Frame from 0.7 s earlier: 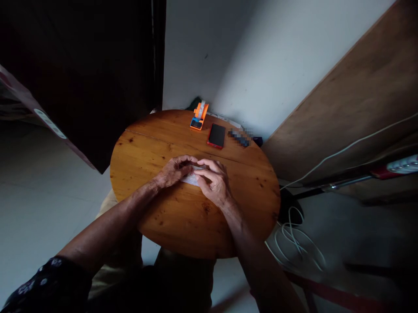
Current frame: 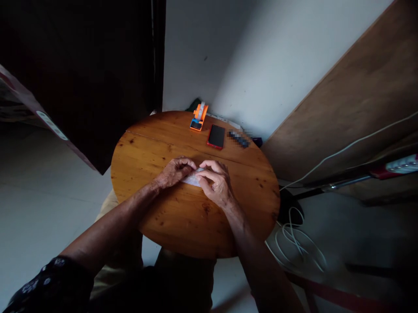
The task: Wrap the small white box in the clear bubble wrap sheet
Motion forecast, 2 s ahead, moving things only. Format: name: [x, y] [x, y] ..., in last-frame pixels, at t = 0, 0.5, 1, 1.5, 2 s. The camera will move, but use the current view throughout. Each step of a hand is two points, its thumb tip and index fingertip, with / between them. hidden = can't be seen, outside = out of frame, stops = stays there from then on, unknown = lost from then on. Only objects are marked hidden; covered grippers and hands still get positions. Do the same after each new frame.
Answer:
right hand: [200, 176]/[195, 178] [201, 176]/[197, 180] [200, 176]/[194, 176] [210, 168]/[204, 170] [205, 172]/[200, 174]

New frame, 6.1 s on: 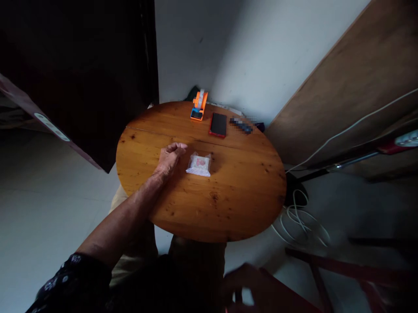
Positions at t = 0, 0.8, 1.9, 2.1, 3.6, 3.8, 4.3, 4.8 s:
clear bubble wrap sheet: [199, 165] [199, 168] [203, 165] [207, 165] [202, 156] [202, 156] [198, 154] [202, 155]
left hand: [186, 150]/[187, 148] [197, 159]/[197, 148] [204, 165]/[201, 149] [206, 168]/[203, 148] [195, 149]/[191, 142] [199, 157]/[192, 146] [175, 146]/[173, 138] [186, 163]/[192, 146]

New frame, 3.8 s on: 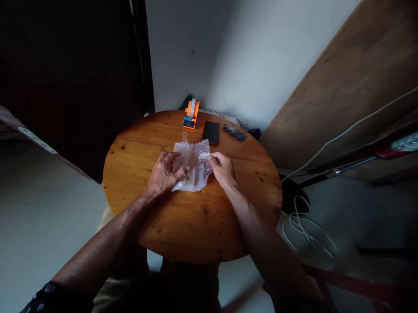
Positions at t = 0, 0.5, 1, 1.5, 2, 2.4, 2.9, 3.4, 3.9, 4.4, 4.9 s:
small white box with red logo: [190, 176] [190, 173] [190, 173] [190, 173] [190, 173] [191, 172] [238, 159] stops
clear bubble wrap sheet: [192, 165] [189, 163] [192, 164] [191, 168] [190, 179] [189, 180] [189, 178] stops
left hand: [187, 167]/[181, 156] [163, 156]/[161, 148] [173, 174]/[179, 155] [174, 168]/[178, 163] [198, 205]/[189, 163] [197, 204]/[187, 163] [198, 204]/[188, 168] [199, 204]/[188, 169] [189, 193]/[186, 169] [189, 176]/[184, 163] [210, 195]/[209, 173]
right hand: [209, 156]/[207, 160] [215, 159]/[211, 157] [215, 160]/[212, 155] [214, 160]/[212, 155] [215, 162]/[212, 155] [195, 181]/[188, 166] [240, 157]/[243, 147] [203, 174]/[202, 162] [208, 173]/[207, 163] [209, 169]/[206, 165] [212, 166]/[206, 165]

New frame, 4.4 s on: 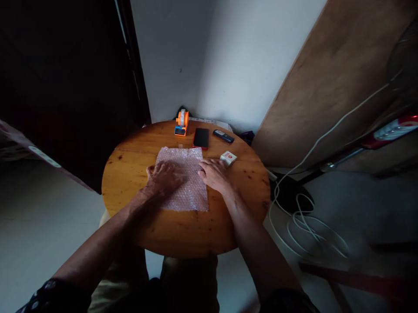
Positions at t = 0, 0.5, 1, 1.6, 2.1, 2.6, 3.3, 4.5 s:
small white box with red logo: [228, 158] [228, 158] [227, 160] [185, 167] [192, 164] [182, 172] stops
left hand: [181, 179]/[176, 167] [200, 195]/[199, 174] [202, 199]/[201, 177] [205, 197]/[204, 174] [182, 185]/[186, 169] [182, 197]/[175, 163] [179, 192]/[170, 163] [167, 203]/[172, 205]
right hand: [199, 171]/[197, 168] [202, 168]/[197, 168] [226, 164]/[229, 156] [188, 171]/[186, 163] [193, 166]/[193, 160] [185, 180]/[182, 165] [185, 182]/[182, 170] [182, 181]/[180, 168]

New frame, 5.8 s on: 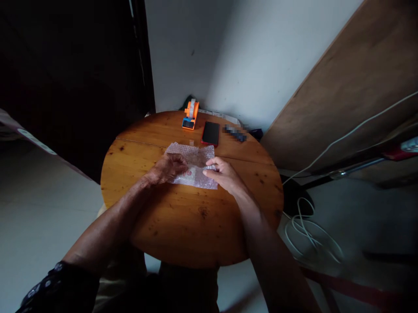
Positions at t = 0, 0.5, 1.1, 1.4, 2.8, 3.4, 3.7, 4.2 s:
left hand: [190, 168]/[185, 169] [190, 168]/[185, 169] [169, 163]/[174, 159] [164, 165]/[158, 158] [188, 173]/[191, 168] [189, 173]/[191, 169] [190, 173]/[192, 171] [188, 171]/[186, 158]
right hand: [203, 169]/[206, 165] [193, 171]/[192, 171] [186, 177]/[181, 174] [186, 177]/[181, 174] [212, 164]/[216, 162] [202, 170]/[210, 152] [190, 165]/[199, 149] [189, 176]/[187, 153]

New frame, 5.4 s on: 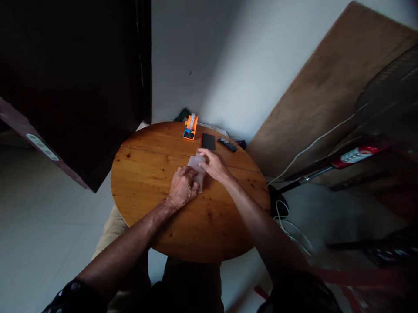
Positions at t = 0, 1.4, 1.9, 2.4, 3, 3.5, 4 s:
clear bubble wrap sheet: [197, 170] [195, 173] [194, 185] [195, 183] [194, 179] [193, 182] [192, 184]
left hand: [194, 183]/[199, 174] [192, 181]/[190, 171] [191, 186]/[195, 178] [199, 181]/[194, 177] [198, 178]/[192, 170] [196, 182]/[189, 163] [196, 181]/[190, 162]
right hand: [201, 163]/[197, 152] [200, 171]/[201, 170] [196, 192]/[194, 187] [196, 177]/[197, 177] [197, 181]/[196, 174] [199, 178]/[196, 178] [194, 173]/[193, 172]

